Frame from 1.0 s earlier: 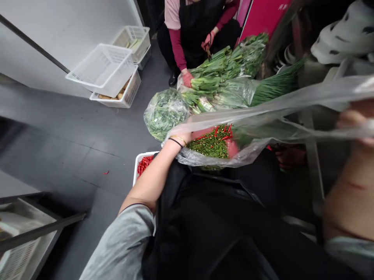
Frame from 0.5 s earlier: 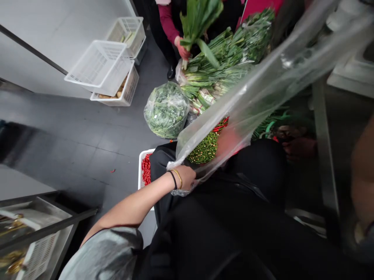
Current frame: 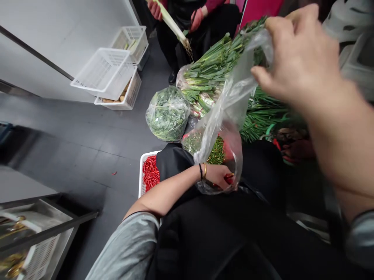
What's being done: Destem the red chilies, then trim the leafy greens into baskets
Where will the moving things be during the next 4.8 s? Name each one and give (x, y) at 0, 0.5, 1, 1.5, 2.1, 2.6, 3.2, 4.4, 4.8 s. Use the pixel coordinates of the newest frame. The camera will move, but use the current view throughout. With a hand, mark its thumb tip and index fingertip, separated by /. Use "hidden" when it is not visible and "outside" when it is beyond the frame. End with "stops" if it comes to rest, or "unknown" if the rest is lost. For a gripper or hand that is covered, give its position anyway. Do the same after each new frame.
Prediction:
clear plastic bag of chilies and stems: (221, 138) (225, 137) (217, 133) (217, 145) (219, 133) (212, 136) stops
handful of red chilies: (229, 180) (210, 153) (197, 134) (177, 169) (222, 156) (192, 144) (206, 142) (146, 168) hidden
left hand: (228, 193)/(232, 192) (200, 134)/(203, 121) (197, 140)/(195, 138) (183, 175)/(182, 172) (220, 158)/(224, 149) (207, 145)/(207, 139) (217, 148)/(212, 139) (151, 167)/(150, 163) (223, 170)/(226, 162)
right hand: (252, 70)/(269, 20) (231, 155)/(235, 154) (227, 140)/(235, 132) (237, 112)/(235, 107) (249, 106)/(243, 109) unknown

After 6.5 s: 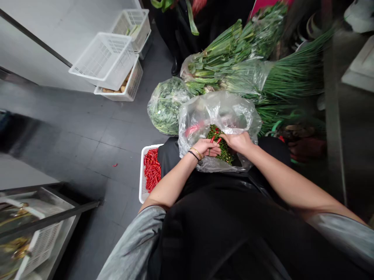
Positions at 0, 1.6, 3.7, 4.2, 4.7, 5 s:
handful of red chilies: (214, 140) (208, 138) (204, 124) (207, 125) (211, 133) (209, 124)
left hand: (220, 144)/(219, 146) (220, 139)/(218, 141) (211, 118)/(206, 124) (217, 129)/(215, 128) (223, 134)/(215, 137) (219, 125)/(217, 124)
right hand: (223, 136)/(226, 136) (227, 140)/(227, 138) (240, 109)/(244, 103) (214, 124)/(217, 128) (225, 130)/(226, 125) (222, 153)/(218, 143)

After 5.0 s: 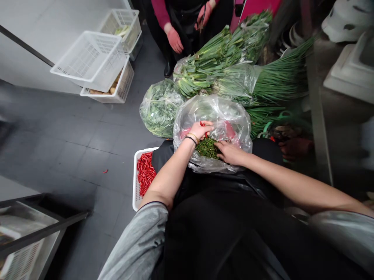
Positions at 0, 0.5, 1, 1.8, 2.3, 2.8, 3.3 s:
handful of red chilies: (204, 127) (208, 132) (212, 138) (205, 141) (207, 142) (203, 139) (207, 145)
left hand: (214, 127)/(213, 127) (211, 138)/(210, 130) (225, 137)/(215, 140) (217, 138)/(211, 140) (217, 134)/(213, 141) (208, 129)/(206, 138) (217, 138)/(212, 141)
right hand: (217, 155)/(213, 145) (229, 127)/(230, 124) (218, 149)/(222, 152) (225, 144)/(226, 146) (217, 149)/(222, 153) (219, 139)/(220, 139) (215, 140)/(217, 140)

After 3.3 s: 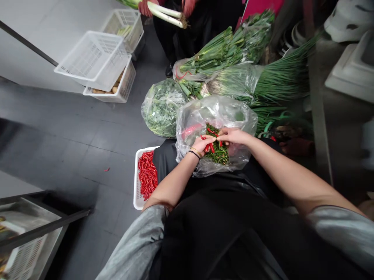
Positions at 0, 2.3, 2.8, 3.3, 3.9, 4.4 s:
clear plastic bag of chilies and stems: (216, 135) (214, 133) (215, 133) (218, 137) (219, 127) (216, 130)
right hand: (216, 139)/(218, 139) (229, 123)/(230, 117) (218, 125)/(222, 123) (235, 115)/(235, 115) (217, 136)/(217, 135) (218, 141)/(218, 140)

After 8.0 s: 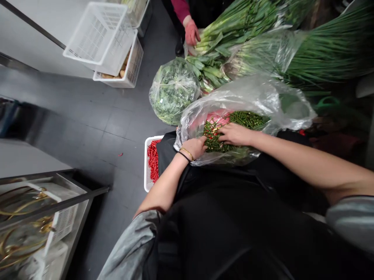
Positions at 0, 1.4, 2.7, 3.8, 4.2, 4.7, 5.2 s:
handful of red chilies: hidden (207, 134) (205, 128) (215, 132) (210, 137) (211, 140) (212, 134)
left hand: (206, 146)/(205, 141) (217, 134)/(216, 138) (208, 129)/(209, 126) (231, 133)/(222, 135) (220, 134)/(218, 139) (223, 138)/(218, 141) (227, 135)/(218, 135)

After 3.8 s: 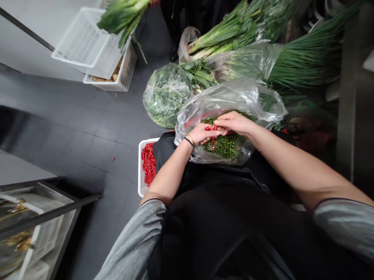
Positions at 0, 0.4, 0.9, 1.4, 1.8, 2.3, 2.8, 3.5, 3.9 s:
handful of red chilies: (209, 131) (204, 137) (205, 140) (206, 134) (209, 143) (199, 131) (203, 134) (195, 126) (201, 130)
left hand: (223, 132)/(216, 135) (214, 134)/(212, 139) (216, 137)/(212, 140) (220, 134)/(212, 135) (219, 141)/(214, 146) (205, 128)/(202, 132) (215, 133)/(207, 136) (207, 128)/(202, 129) (212, 132)/(206, 134)
right hand: (212, 123)/(215, 128) (214, 122)/(216, 129) (217, 127)/(222, 130) (215, 130)/(220, 131) (215, 132)/(217, 135) (222, 141)/(222, 141) (217, 134)/(221, 135) (221, 129)/(221, 129) (210, 136)/(212, 137)

